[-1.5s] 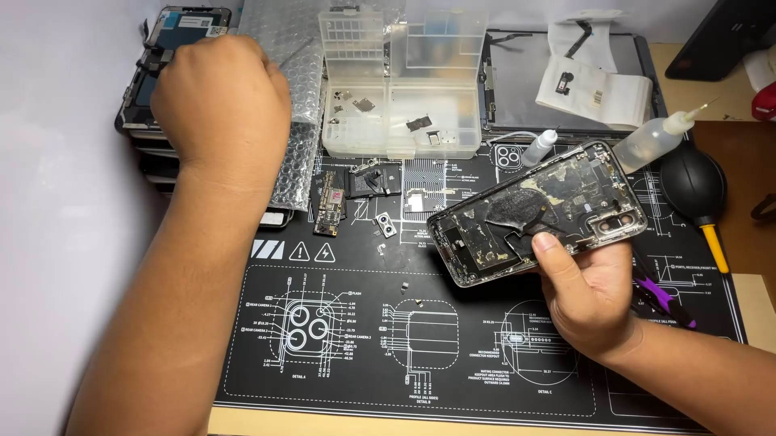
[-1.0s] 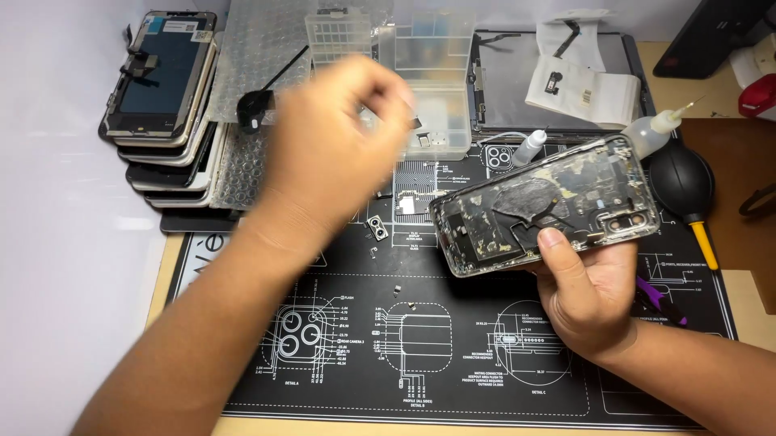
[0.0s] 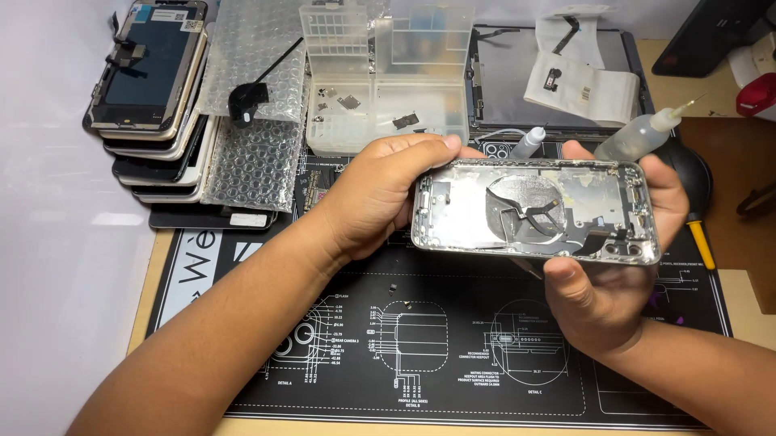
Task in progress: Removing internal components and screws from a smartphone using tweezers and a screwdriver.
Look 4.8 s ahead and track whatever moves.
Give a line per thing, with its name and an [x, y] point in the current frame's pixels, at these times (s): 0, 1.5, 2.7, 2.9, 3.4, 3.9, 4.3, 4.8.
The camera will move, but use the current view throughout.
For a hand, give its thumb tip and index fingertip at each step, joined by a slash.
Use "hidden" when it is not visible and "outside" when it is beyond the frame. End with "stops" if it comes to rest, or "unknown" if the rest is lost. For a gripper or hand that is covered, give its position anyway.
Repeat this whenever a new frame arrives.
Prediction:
opened smartphone housing: [535, 211] [470, 215] [482, 239] [458, 239] [411, 198] [487, 274] [491, 314] [486, 328]
green-capped screwdriver: hidden hidden hidden hidden [490, 240] [565, 177] [596, 189] [604, 199]
left hand: [459, 140]/[485, 160] [448, 167]/[449, 164] [457, 155]/[475, 147] [443, 148]/[464, 144] [384, 109]/[411, 96] [461, 184]/[488, 172] [481, 232]/[505, 227] [453, 246]/[485, 242]
right hand: [555, 267]/[642, 166] [540, 220]/[511, 200] [529, 244]/[522, 193] [548, 233]/[520, 195] [491, 254]/[513, 254] [580, 188]/[594, 187] [611, 193]/[626, 210] [661, 228]/[638, 238]

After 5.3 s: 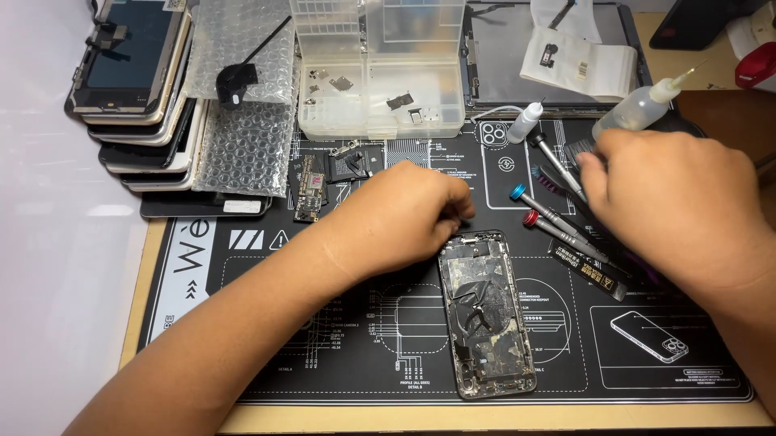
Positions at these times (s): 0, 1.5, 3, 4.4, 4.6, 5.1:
black flat tweezers: [587, 269] hidden hidden [566, 255] [552, 247] [510, 187]
blue-capped screwdriver: [552, 218] [531, 204] [536, 187] [523, 183] stops
left hand: [446, 223]/[466, 222] [424, 230]/[454, 236] [423, 228]/[436, 237] stops
right hand: [592, 163]/[616, 172] [562, 234]/[583, 230] [550, 231]/[571, 226] [588, 272]/[616, 265] [578, 264]/[589, 253] [489, 223]/[486, 184]

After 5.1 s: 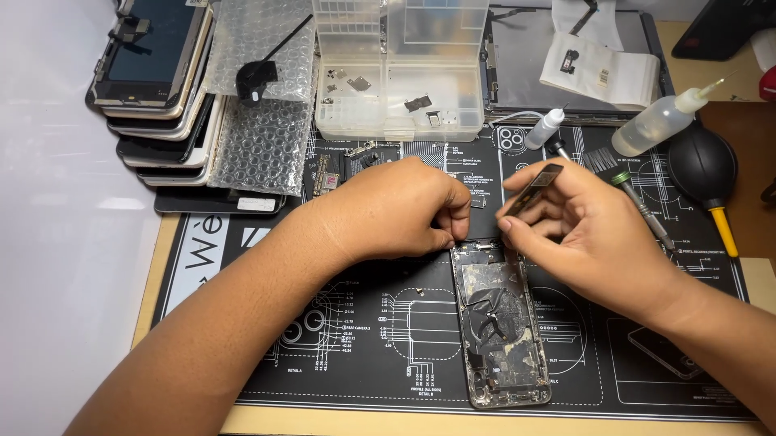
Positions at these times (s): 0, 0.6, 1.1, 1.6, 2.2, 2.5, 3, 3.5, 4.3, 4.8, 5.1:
black flat tweezers: [530, 194] [509, 223] [503, 226] [503, 226] [488, 247] [483, 238] [481, 221] [493, 218] [464, 229] stops
left hand: [438, 233]/[452, 241] [436, 231]/[451, 241] [437, 231]/[452, 241] [439, 231]/[452, 240] [436, 232]/[452, 240] [436, 233]/[452, 241] [436, 232]/[447, 239] [435, 230]/[446, 238] [449, 242]/[437, 217] stops
right hand: [505, 230]/[504, 190] [497, 241]/[491, 228] [502, 244]/[488, 230] [501, 244]/[490, 230] [502, 250]/[487, 241] [496, 250]/[482, 235] [490, 241]/[481, 227] [496, 240]/[486, 222] [483, 247]/[466, 225] stops

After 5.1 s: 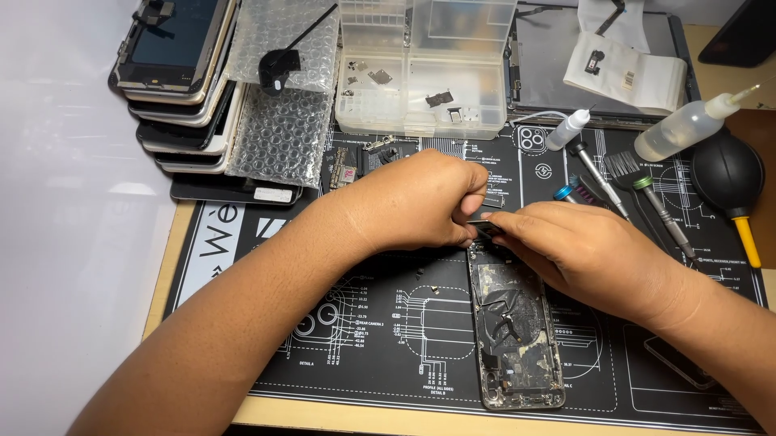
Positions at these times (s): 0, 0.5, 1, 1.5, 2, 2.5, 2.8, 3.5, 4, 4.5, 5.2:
black flat tweezers: [481, 223] [481, 229] [485, 230] [507, 241] hidden hidden hidden hidden [494, 235] [511, 225] [492, 205]
left hand: [465, 240]/[457, 216] [464, 240]/[465, 221] [497, 244]/[487, 226] [474, 233]/[472, 244] [500, 234]/[480, 240] [493, 232]/[477, 244] [495, 234]/[479, 243] [484, 238]/[495, 209] [456, 227]/[490, 215] [498, 237]/[492, 241] [490, 230]/[486, 213]
right hand: [504, 244]/[488, 221] [502, 248]/[491, 229] [504, 247]/[504, 233] [532, 254]/[522, 239] [524, 253]/[511, 240] [522, 251]/[514, 241] [521, 251]/[514, 241] [526, 251]/[520, 240] [524, 262]/[518, 228] [535, 259]/[564, 259] [532, 255]/[551, 270]

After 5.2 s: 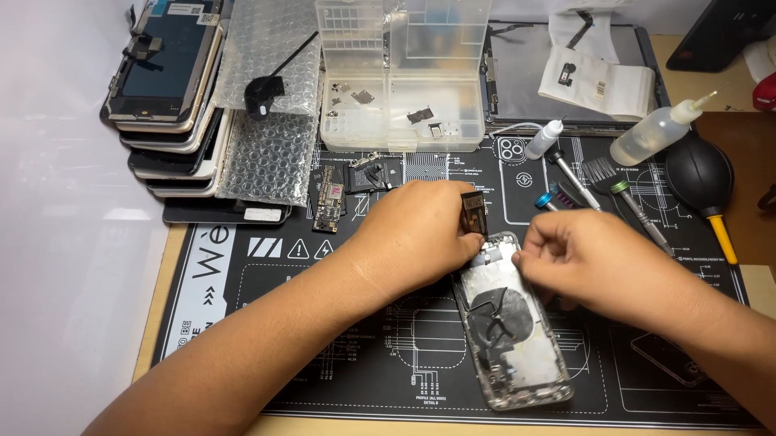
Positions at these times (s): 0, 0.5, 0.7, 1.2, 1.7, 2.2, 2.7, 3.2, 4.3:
opened smartphone housing: [510, 322] [507, 271] [528, 263] [522, 271] [528, 281] [530, 283] [531, 274] [537, 272] [526, 275]
black flat tweezers: [474, 216] [477, 175] [465, 163] [462, 158] [480, 179] [479, 184] [483, 208] [480, 231] [487, 220]
left hand: [473, 239]/[469, 223] [498, 195]/[490, 186] [509, 179]/[507, 172] [503, 170]/[513, 160] [514, 191]/[512, 172] [510, 192]/[511, 177] [514, 208]/[518, 196] [509, 219]/[526, 211] [517, 214]/[527, 198]
right hand: [516, 262]/[535, 276] [534, 201]/[520, 198] [569, 195]/[554, 184] [565, 209]/[529, 190] [565, 205]/[531, 198] [561, 202]/[524, 191] [571, 202]/[531, 189] [590, 216]/[549, 195] [572, 206]/[534, 191]

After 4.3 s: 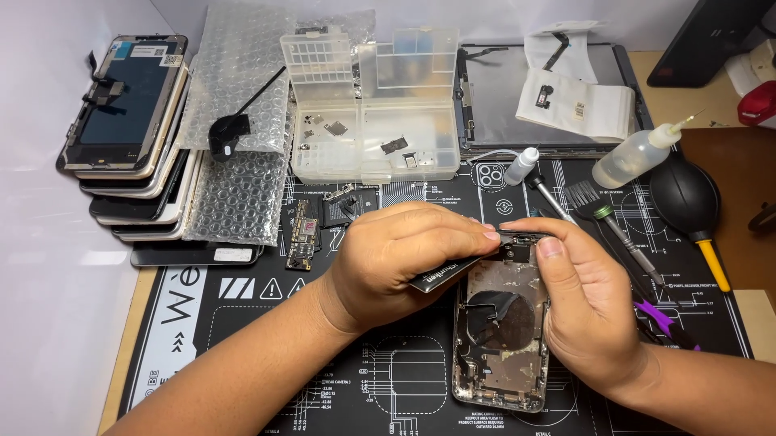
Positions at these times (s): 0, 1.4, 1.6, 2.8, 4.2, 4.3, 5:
opened smartphone housing: [501, 321] [496, 323] [499, 324] [501, 330] [534, 416] stops
black flat tweezers: [451, 269] [451, 245] [436, 224] [434, 229] [445, 250] [445, 251] [461, 257]
left hand: [482, 263]/[492, 245] [485, 249]/[481, 229] [473, 234]/[469, 219] [473, 244]/[464, 230] [486, 252]/[486, 243] [484, 252]/[487, 243] [473, 271]/[475, 264]
right hand: [546, 244]/[509, 226] [538, 241]/[500, 228] [539, 243]/[502, 232] [550, 256]/[508, 245] [617, 408]/[570, 368] stops

